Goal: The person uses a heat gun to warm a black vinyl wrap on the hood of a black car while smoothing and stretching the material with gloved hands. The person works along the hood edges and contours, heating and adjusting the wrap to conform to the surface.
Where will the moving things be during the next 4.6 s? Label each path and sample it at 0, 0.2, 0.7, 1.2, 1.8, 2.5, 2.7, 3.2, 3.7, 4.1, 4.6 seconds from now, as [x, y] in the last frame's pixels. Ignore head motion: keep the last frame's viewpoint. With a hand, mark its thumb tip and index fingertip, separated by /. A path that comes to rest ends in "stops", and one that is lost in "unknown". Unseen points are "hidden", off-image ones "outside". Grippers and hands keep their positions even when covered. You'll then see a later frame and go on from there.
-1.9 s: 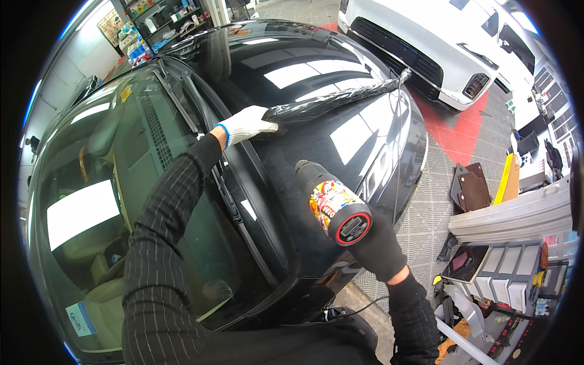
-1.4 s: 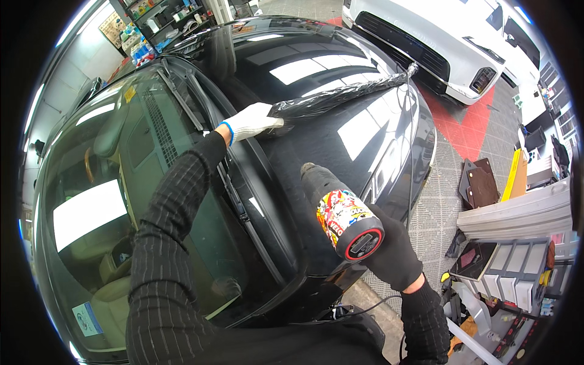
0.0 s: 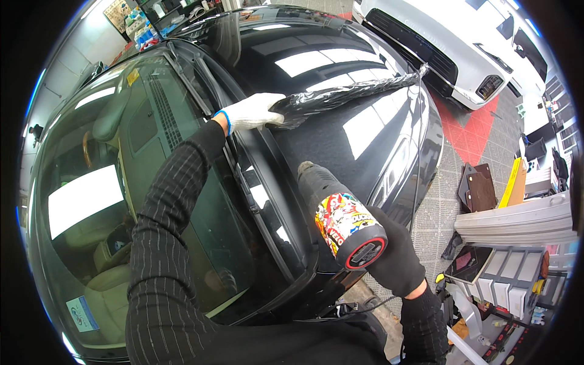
sticker-covered heat gun: [339, 215] [339, 211] [306, 204] [261, 183] [257, 197] [314, 254] [318, 251] [315, 258] [322, 258] stops
left hand: [284, 119]/[288, 110] [284, 116]/[285, 109] [286, 115]/[284, 107] [288, 113]/[291, 103] [288, 113]/[289, 104] [281, 121]/[284, 112] [282, 118]/[285, 113] [280, 118]/[283, 115] [277, 117]/[276, 114] [276, 118]/[272, 117] [278, 121]/[273, 120]
right hand: [345, 255]/[356, 211] [343, 249]/[352, 207] [319, 235]/[325, 198] [285, 204]/[289, 180] [284, 218]/[288, 192] [324, 300]/[338, 242] [329, 297]/[340, 245] [331, 300]/[339, 253] [336, 300]/[347, 252] [338, 297]/[349, 251] [331, 302]/[349, 253]

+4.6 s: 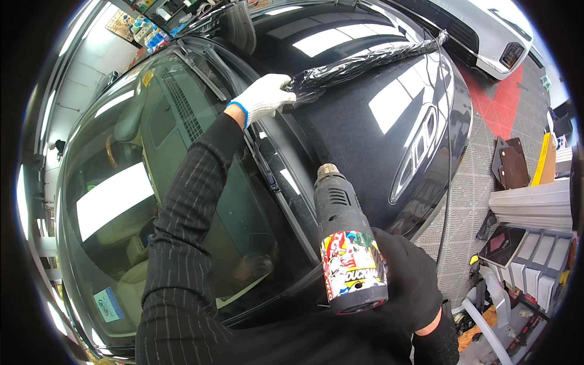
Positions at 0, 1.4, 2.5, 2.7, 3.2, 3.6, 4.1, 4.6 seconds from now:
sticker-covered heat gun: [347, 238] [335, 241] [328, 233] [332, 233] [328, 238] stops
left hand: [294, 98]/[290, 98] [293, 106]/[292, 104] [294, 109]/[290, 99] [294, 109]/[288, 99] [297, 113]/[291, 105] [297, 108]/[298, 96] [301, 108]/[300, 94] [293, 108]/[296, 101]
right hand: [354, 287]/[374, 233] [367, 274]/[363, 235] [356, 268]/[355, 227] [360, 268]/[360, 228] [358, 272]/[358, 233] stops

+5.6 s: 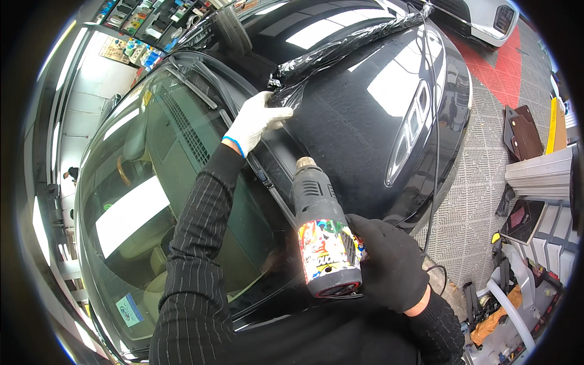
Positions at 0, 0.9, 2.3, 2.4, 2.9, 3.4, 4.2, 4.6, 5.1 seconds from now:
sticker-covered heat gun: [323, 227] [324, 230] [325, 230] [326, 230] [329, 236] [392, 195] [428, 150] [414, 141] [416, 135]
bunched black vinyl wrap: [349, 45] [349, 42] [346, 46] [346, 45] [346, 44] [354, 39] [366, 35] [361, 34] [351, 39]
left hand: [290, 109]/[288, 100] [286, 108]/[286, 105] [285, 105]/[282, 111] [285, 105]/[281, 111] [276, 107]/[277, 113] [276, 104]/[266, 111] [288, 99]/[275, 78] [300, 96]/[286, 84] [276, 110]/[266, 96]
right hand: [360, 257]/[351, 219] [359, 261]/[354, 223] [359, 258]/[354, 223] [359, 258]/[355, 223] [359, 262]/[358, 229] [402, 226]/[404, 192] [447, 169]/[434, 153] [431, 158]/[418, 142] [437, 155]/[423, 141]

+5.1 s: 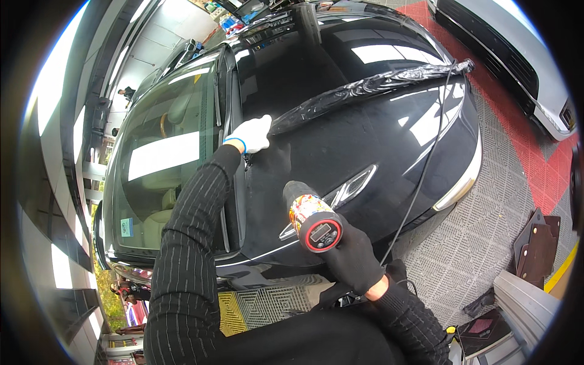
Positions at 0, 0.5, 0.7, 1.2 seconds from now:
sticker-covered heat gun: [310, 216] [303, 221] [301, 215] [295, 224]
left hand: [265, 139]/[264, 124] [269, 131]/[266, 110] [271, 133]/[262, 122] [270, 136]/[263, 132]
right hand: [314, 240]/[321, 223] [308, 243]/[320, 228] [306, 238]/[316, 221] [300, 247]/[311, 229]

